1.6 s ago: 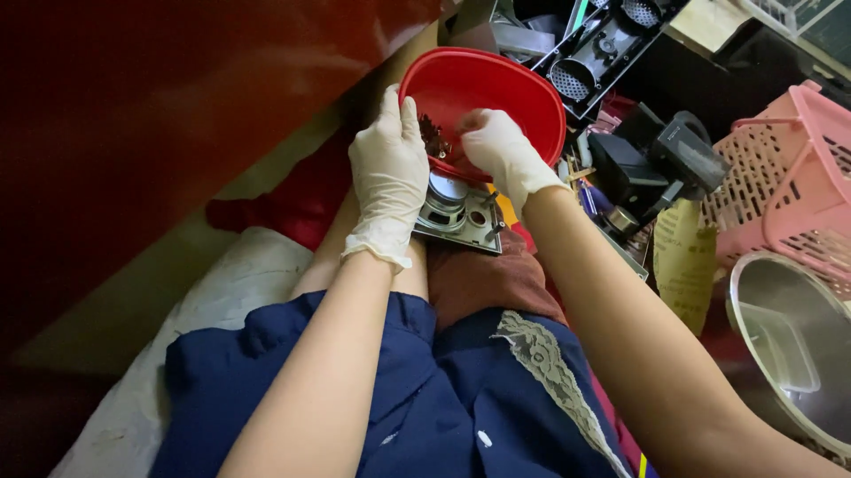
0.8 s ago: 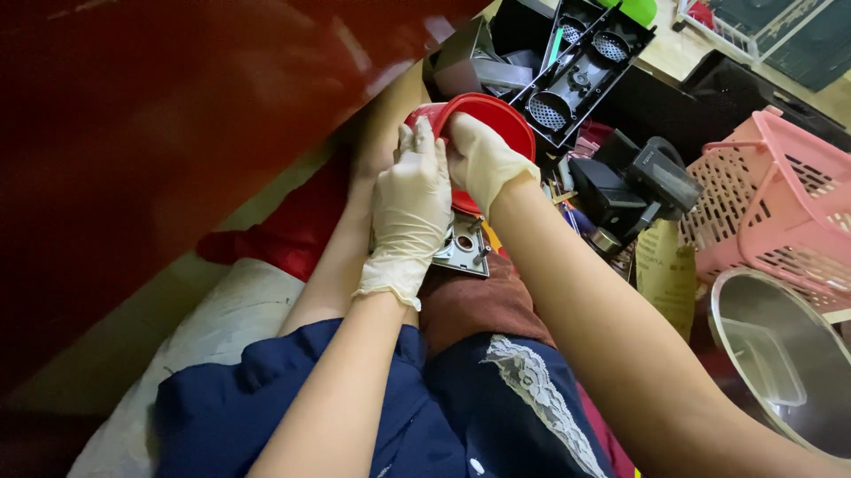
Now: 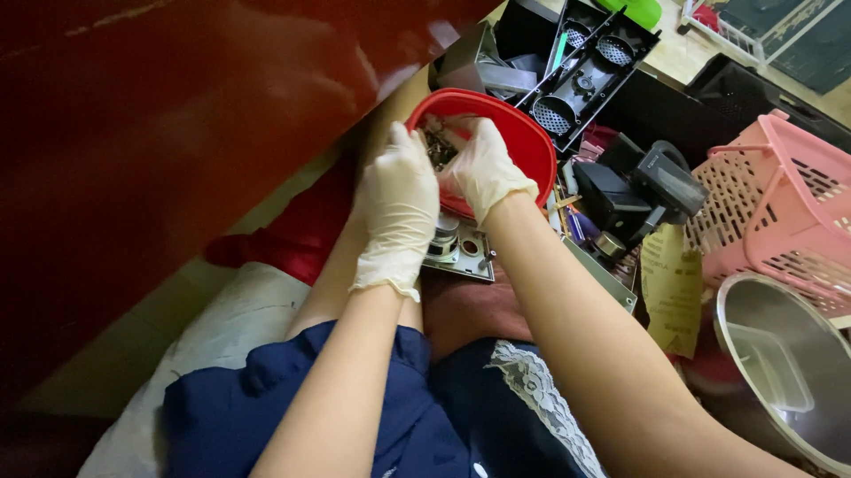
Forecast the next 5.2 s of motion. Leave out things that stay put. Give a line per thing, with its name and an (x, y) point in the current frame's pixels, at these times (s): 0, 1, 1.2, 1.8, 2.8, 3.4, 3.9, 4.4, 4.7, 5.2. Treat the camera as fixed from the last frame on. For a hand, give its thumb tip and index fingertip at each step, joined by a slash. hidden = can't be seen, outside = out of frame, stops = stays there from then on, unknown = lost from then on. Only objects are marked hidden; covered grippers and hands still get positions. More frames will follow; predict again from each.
red plastic tub: (484, 149) (466, 133) (462, 141) (487, 153) stops
handful of small screws: (437, 146) (471, 144) (478, 144) hidden (463, 137) (456, 147) (456, 152) (451, 149) stops
left hand: (416, 135)/(400, 131) (453, 105)/(439, 72) (443, 86)/(458, 122) (423, 82)/(458, 108) (420, 120)/(465, 112) (412, 134)/(454, 123) (414, 132)/(453, 122) (414, 128)/(447, 118) stops
right hand: (456, 109)/(452, 113) (479, 145)/(468, 131) (480, 122)/(473, 112) (447, 95)/(436, 86) (485, 94)/(466, 90) (493, 121)/(490, 127) (568, 105)/(537, 115) (601, 110)/(565, 117) (575, 113)/(549, 126) (542, 153)/(551, 145)

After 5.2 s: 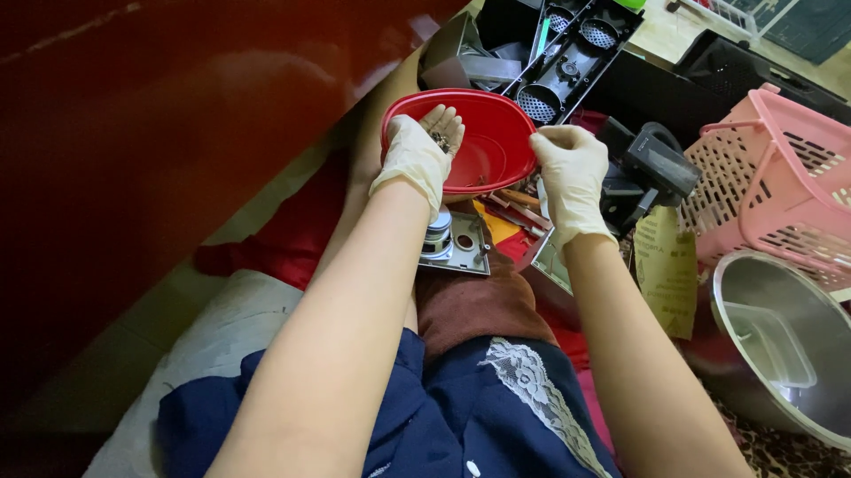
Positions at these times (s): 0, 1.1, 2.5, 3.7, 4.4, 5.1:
red plastic tub: (463, 143) (463, 143) (441, 142) (453, 135) stops
handful of small screws: (437, 139) (441, 129) (463, 122) (501, 233) (489, 252) (485, 245)
left hand: (396, 119)/(434, 108) (397, 111)/(439, 91) (446, 101)/(469, 77) (487, 194)/(520, 176) (480, 216)/(513, 202) (470, 208)/(500, 187)
right hand: (532, 138)/(540, 129) (493, 237)/(485, 238) (490, 149)/(485, 158) (572, 156)/(571, 152) (551, 231)/(551, 200) (513, 244)/(511, 219)

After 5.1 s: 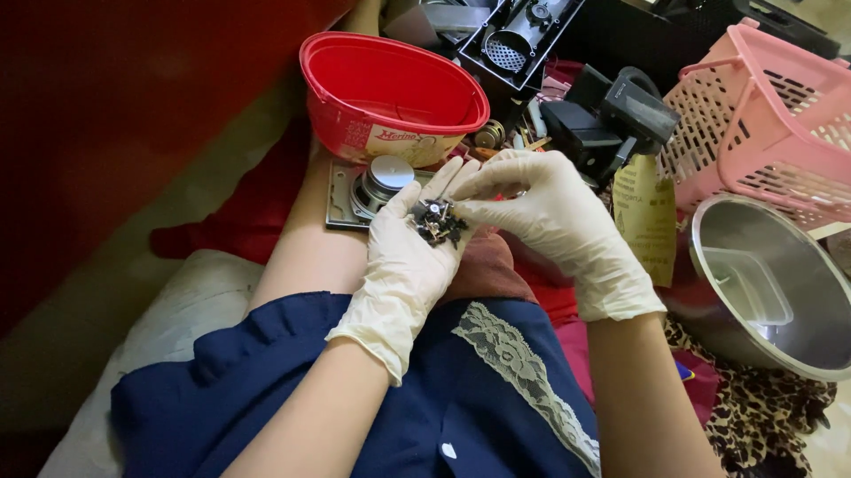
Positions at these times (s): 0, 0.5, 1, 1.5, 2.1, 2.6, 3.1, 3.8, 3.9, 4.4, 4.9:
handful of small screws: (437, 222) (391, 210) (347, 220) (331, 228) (397, 260) (360, 242) (342, 235) (349, 239) (358, 241) (373, 246) (319, 237)
left hand: (417, 181)/(450, 156) (364, 166)/(402, 134) (317, 183)/(358, 148) (301, 195)/(338, 158) (380, 226)/(411, 208) (338, 207)/(371, 182) (312, 201)/(351, 169) (323, 201)/(360, 173) (333, 202)/(369, 176) (361, 210)/(379, 195) (310, 197)/(323, 197)
right hand: (459, 220)/(455, 192) (488, 219)/(491, 211) (461, 244)/(470, 243) (465, 245)/(469, 244) (428, 244)/(411, 233) (465, 214)/(461, 218) (402, 329)/(397, 307) (407, 285)/(404, 272) (413, 255)/(415, 243) (405, 186)/(412, 184) (473, 197)/(471, 207)

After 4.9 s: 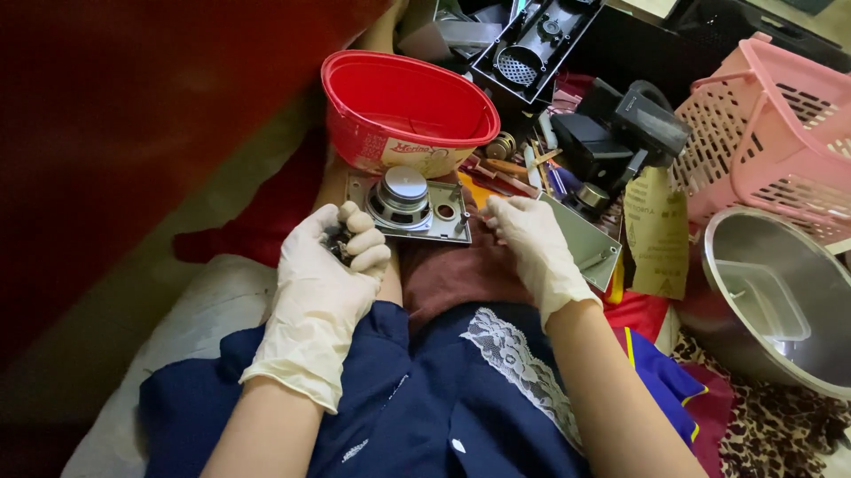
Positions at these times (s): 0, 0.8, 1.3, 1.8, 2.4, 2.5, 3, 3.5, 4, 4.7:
handful of small screws: (338, 242) (328, 242) (328, 236) (334, 234) (390, 236) (392, 237) (388, 254) (402, 246) (399, 249) (394, 242)
left hand: (329, 203)/(342, 204) (334, 204)/(317, 229) (332, 201)/(317, 228) (337, 198)/(332, 210) (355, 194)/(406, 172) (358, 196)/(410, 174) (371, 209)/(401, 191) (371, 205)/(417, 181) (369, 208)/(412, 190) (362, 203)/(410, 176)
right hand: (485, 205)/(482, 214) (452, 207)/(466, 193) (405, 309)/(407, 301) (412, 274)/(408, 270) (432, 226)/(424, 212) (424, 229)/(416, 216) (394, 258)/(386, 244) (450, 220)/(440, 210) (424, 239)/(399, 247) (459, 229)/(423, 228)

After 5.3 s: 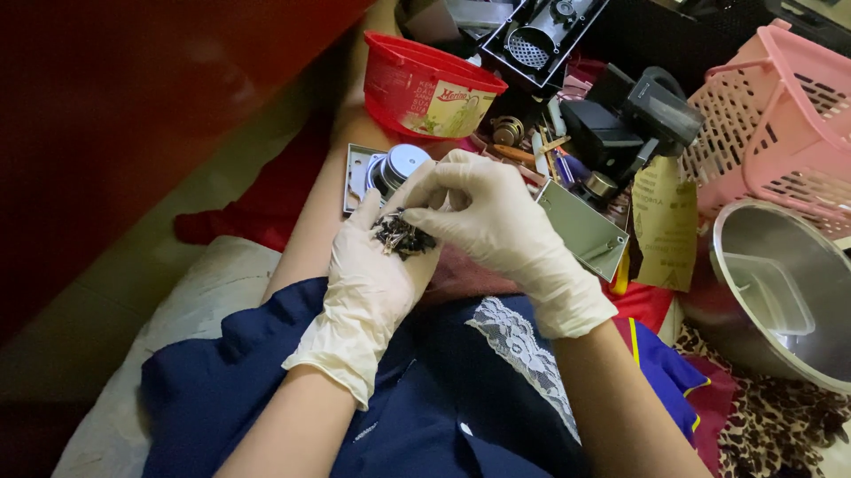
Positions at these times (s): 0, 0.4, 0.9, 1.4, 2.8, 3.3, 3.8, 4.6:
left hand: (375, 189)/(430, 166) (377, 185)/(417, 171) (378, 179)/(421, 169) (379, 172)/(426, 163) (372, 182)/(426, 160) (369, 181)/(424, 154) (367, 181)/(421, 160) (375, 182)/(427, 161)
right hand: (416, 224)/(413, 208) (402, 230)/(412, 218) (405, 216)/(412, 205) (411, 207)/(421, 194) (447, 171)/(451, 160) (437, 190)/(441, 169) (448, 156)/(447, 172) (427, 187)/(437, 177)

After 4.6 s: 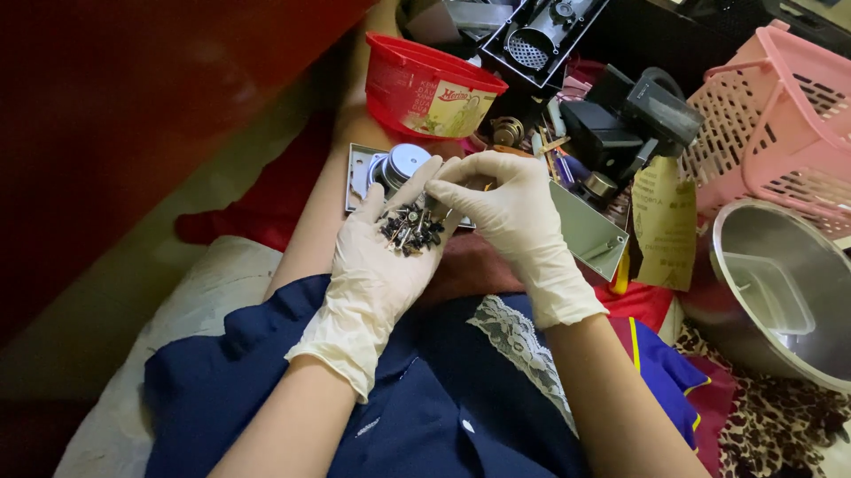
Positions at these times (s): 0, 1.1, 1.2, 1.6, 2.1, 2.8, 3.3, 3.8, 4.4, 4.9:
red plastic tub: (432, 88) (432, 88) (437, 91) (486, 86) (580, 145) (557, 152) (563, 150) (575, 154) (579, 160) (573, 219)
handful of small screws: (412, 227) (407, 230) (407, 227) (391, 207) (451, 84) (477, 163) stops
left hand: (377, 184)/(428, 162) (375, 188)/(427, 164) (372, 187)/(425, 162) (354, 163)/(407, 134) (396, 52)/outside (545, 122)/(511, 110) (583, 108)/(555, 97) (578, 108)/(574, 91) (567, 115)/(596, 99) (461, 63)/(469, 49)
right hand: (428, 188)/(438, 178) (469, 72)/(468, 63) (466, 66)/(451, 83) (532, 91)/(523, 103) (581, 114)/(576, 136) (568, 123)/(575, 145) (575, 120)/(587, 148) (590, 120)/(601, 154) (592, 124)/(606, 159) (599, 160)/(603, 170)

